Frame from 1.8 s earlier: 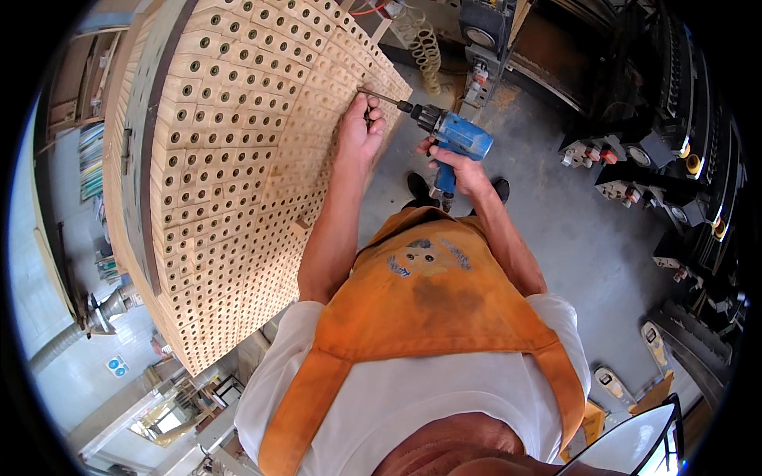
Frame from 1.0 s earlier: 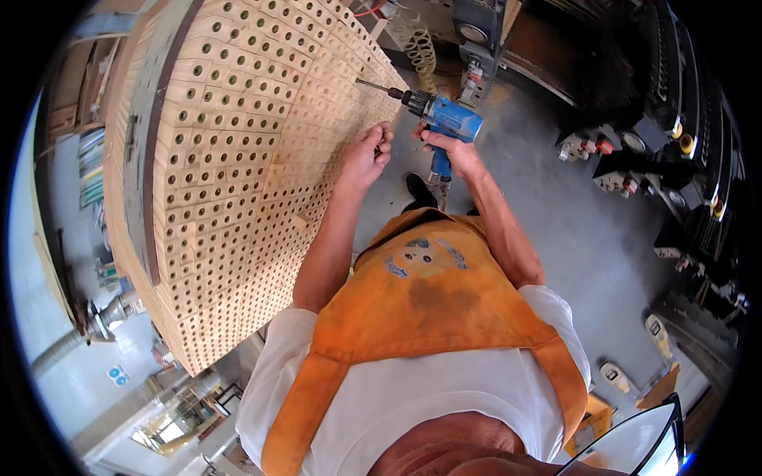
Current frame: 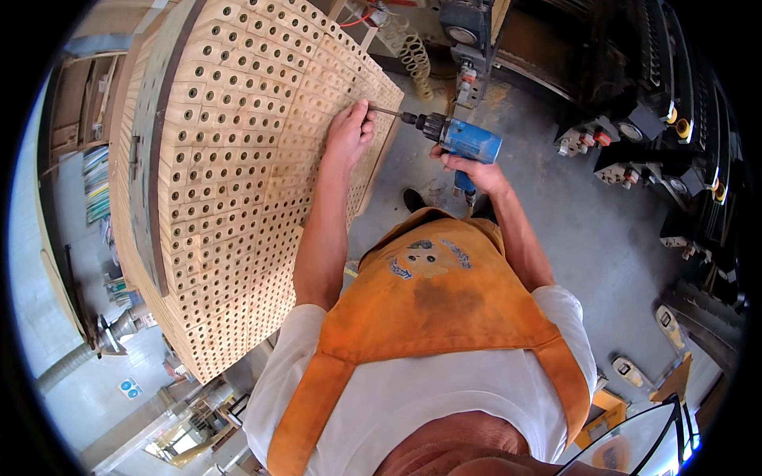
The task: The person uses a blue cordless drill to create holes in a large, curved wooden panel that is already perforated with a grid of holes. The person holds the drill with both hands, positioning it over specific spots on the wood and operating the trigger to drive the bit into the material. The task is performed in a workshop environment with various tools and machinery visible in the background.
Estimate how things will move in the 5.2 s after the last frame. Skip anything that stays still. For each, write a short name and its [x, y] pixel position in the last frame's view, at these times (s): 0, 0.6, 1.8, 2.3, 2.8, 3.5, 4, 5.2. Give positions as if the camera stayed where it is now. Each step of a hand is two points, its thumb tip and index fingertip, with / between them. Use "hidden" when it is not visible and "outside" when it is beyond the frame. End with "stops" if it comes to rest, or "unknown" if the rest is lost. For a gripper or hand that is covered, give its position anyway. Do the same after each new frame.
blue pneumatic drill: [468, 140] [445, 121] [479, 134] [479, 131] [452, 108] [446, 104] [479, 116] [452, 95]
handful of small metal threaded inserts: [358, 125] [360, 117] [368, 117] [371, 121] [364, 99] [373, 128] [364, 111] [380, 124]
left hand: [361, 100]/[371, 103] [357, 98]/[366, 95] [366, 99]/[378, 99] [371, 93]/[381, 98] [356, 81]/[368, 76] [372, 110]/[383, 108] [357, 85]/[369, 89] [378, 104]/[389, 105]
right hand: [445, 157]/[440, 146] [420, 136]/[418, 127] [455, 149]/[449, 139] [456, 148]/[450, 137] [427, 126]/[424, 116] [422, 123]/[420, 113] [457, 136]/[450, 125] [428, 112]/[426, 102]

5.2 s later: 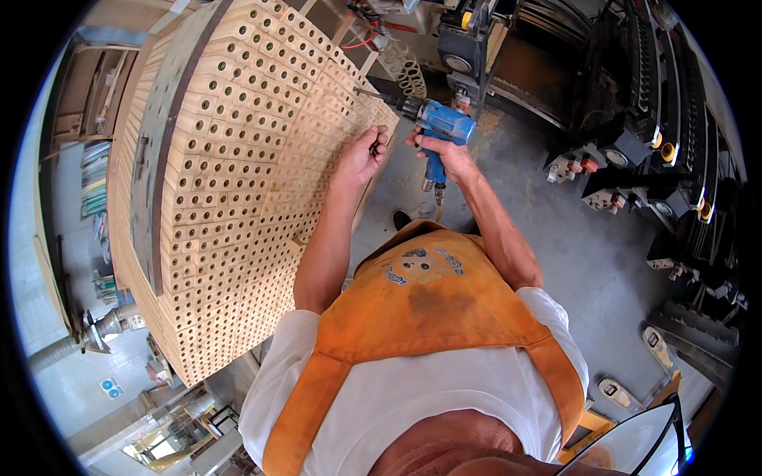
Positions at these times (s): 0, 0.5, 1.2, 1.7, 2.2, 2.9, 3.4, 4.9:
blue pneumatic drill: [443, 123] [469, 137] [444, 118] [466, 141] [454, 147] [436, 127] [466, 150] [465, 154]
handful of small metal threaded inserts: [374, 146] [360, 126] [366, 121] [355, 129] [363, 127] [361, 153] [358, 148] hidden
left hand: [373, 128]/[383, 129] [355, 104]/[365, 106] [361, 100]/[372, 100] [351, 108]/[364, 111] [356, 101]/[368, 107] [359, 134]/[368, 132] [354, 121]/[366, 127] [353, 123]/[363, 125]
right hand: [419, 137]/[418, 128] [446, 155]/[440, 144] [418, 134]/[417, 124] [442, 158]/[438, 147] [431, 161]/[428, 151] [413, 144]/[410, 135] [443, 170]/[437, 160] [442, 175]/[435, 164]

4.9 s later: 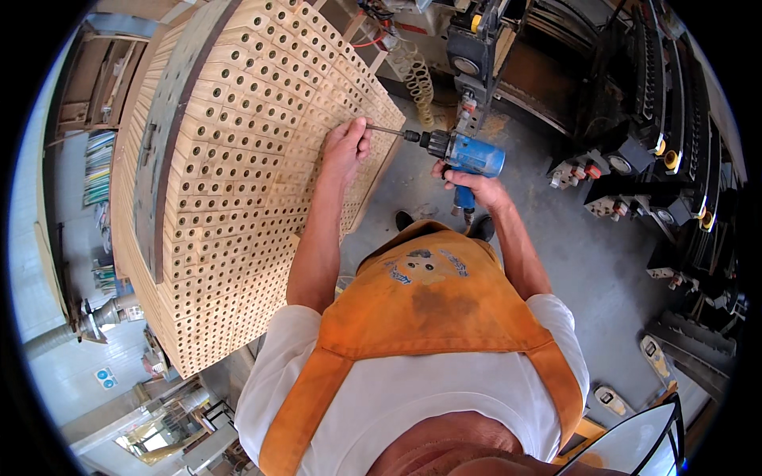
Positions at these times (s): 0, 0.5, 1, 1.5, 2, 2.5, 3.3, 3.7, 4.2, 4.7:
blue pneumatic drill: [472, 155] [443, 136] [437, 132] [473, 145] [451, 131] [440, 123] [479, 140] [455, 115] [453, 108] [497, 151]
left hand: [361, 119]/[371, 122] [357, 111]/[364, 101] [374, 139]/[386, 140] [350, 114]/[362, 114] [350, 92]/[360, 87] [375, 126]/[389, 127] [370, 96]/[379, 100] [359, 83]/[368, 77] [409, 178]/[422, 182] [457, 259]/[461, 251]
right hand: [447, 174]/[441, 163] [415, 152]/[413, 141] [413, 151]/[409, 140] [448, 164]/[443, 152] [425, 148]/[422, 137] [414, 141]/[412, 129] [453, 158]/[449, 146] [427, 130]/[425, 121] [428, 125]/[425, 116] [477, 160]/[475, 154]

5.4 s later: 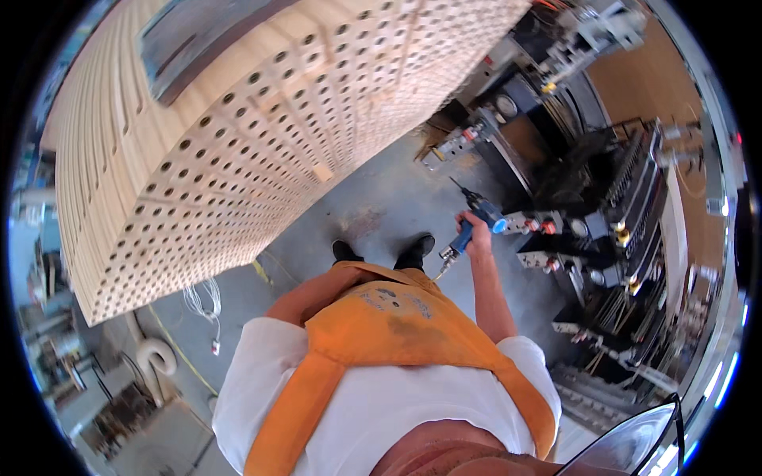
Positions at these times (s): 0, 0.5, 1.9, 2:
blue pneumatic drill: [483, 211] [491, 208] [533, 170] [533, 171]
left hand: [409, 276]/[408, 273] [406, 263]/[404, 259] [459, 79]/[462, 90] [460, 81]/[463, 92]
right hand: [466, 212]/[466, 212] [473, 207]/[473, 205] [514, 173]/[506, 162] [515, 172]/[507, 162]

